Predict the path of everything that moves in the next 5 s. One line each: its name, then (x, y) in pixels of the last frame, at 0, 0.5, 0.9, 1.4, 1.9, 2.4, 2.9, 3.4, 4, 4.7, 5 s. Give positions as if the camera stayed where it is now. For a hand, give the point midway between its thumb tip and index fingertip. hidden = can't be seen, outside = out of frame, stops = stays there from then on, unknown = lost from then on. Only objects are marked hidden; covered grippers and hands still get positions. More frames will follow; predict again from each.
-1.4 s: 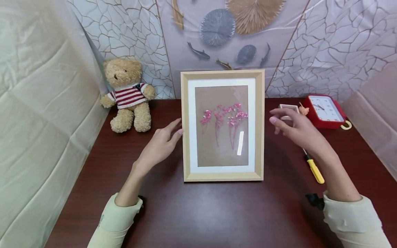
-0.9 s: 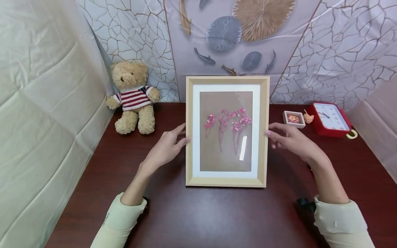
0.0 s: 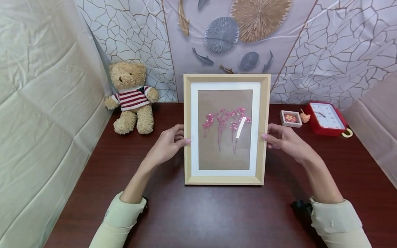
wooden picture frame: (225, 130) (229, 122) (232, 121) (235, 140) (230, 145) (225, 146) (222, 148) (221, 151) (220, 153) stops
left hand: (194, 134) (193, 134) (192, 132) (189, 130) (188, 132) (184, 135) (188, 139) (188, 142) (187, 141) (193, 143) (194, 146)
right hand: (264, 136) (272, 131) (277, 135) (277, 141) (270, 145) (262, 144) (260, 146) (257, 145) (256, 144) (254, 148) (255, 152)

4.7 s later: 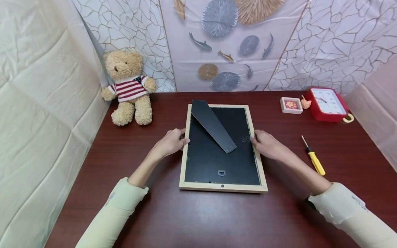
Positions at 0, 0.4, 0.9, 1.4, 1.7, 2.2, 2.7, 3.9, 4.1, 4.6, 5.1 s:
yellow-handled screwdriver: (313, 156) (313, 156) (313, 156) (313, 156) (313, 153) (302, 133) (220, 118) (198, 113) (192, 114) (190, 116) (194, 115)
left hand: (192, 134) (194, 137) (191, 136) (194, 123) (196, 113) stops
right hand: (254, 137) (256, 141) (260, 140) (319, 171) (319, 168) (311, 147) (229, 122) (207, 114) (204, 117) (203, 117) (207, 118)

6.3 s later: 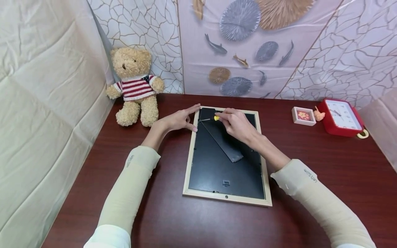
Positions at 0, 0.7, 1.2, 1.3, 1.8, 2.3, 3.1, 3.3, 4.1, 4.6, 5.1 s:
yellow-handled screwdriver: (215, 118) (214, 118) (215, 115) (215, 113) (216, 121) (214, 117) (212, 109) (210, 109) (215, 117) stops
right hand: (221, 116) (220, 117) (222, 112) (222, 111) (223, 120) (221, 116) (219, 108) (217, 107) (223, 117) stops

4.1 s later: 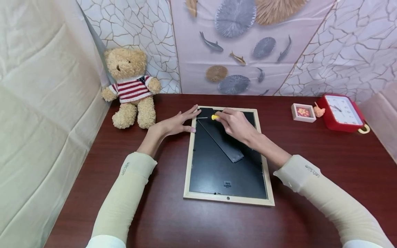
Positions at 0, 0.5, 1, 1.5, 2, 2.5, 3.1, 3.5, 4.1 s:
yellow-handled screwdriver: (213, 117) (215, 117) (215, 119) (214, 114) (214, 118) (213, 114) (207, 110) (203, 108) (198, 108)
right hand: (221, 116) (222, 115) (221, 117) (220, 112) (220, 116) (219, 112) (214, 109) (212, 107) (203, 104)

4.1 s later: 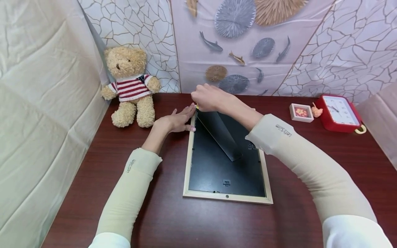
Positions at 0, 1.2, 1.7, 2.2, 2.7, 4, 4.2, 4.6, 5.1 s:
yellow-handled screwdriver: (197, 107) (232, 139) (226, 149) (218, 150) (215, 148) (201, 142) (198, 142) (199, 139) (200, 135)
left hand: (200, 117) (198, 145) (198, 153) stops
right hand: (202, 103) (238, 139) (230, 151) (222, 151) (219, 150) (209, 141) (207, 140) (193, 139) (208, 135)

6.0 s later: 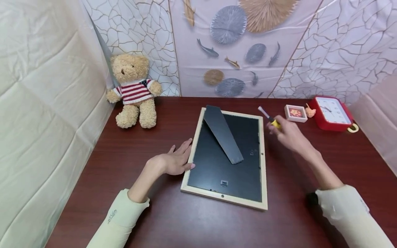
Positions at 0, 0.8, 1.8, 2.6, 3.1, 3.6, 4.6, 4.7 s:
yellow-handled screwdriver: (274, 123) (277, 130) (286, 166) (238, 139) (209, 133) (205, 134) hidden hidden
left hand: (198, 154) (181, 165) (185, 136) (195, 139) stops
right hand: (272, 127) (273, 135) (284, 172) (242, 140) (214, 135) (210, 135) (192, 128) (189, 127)

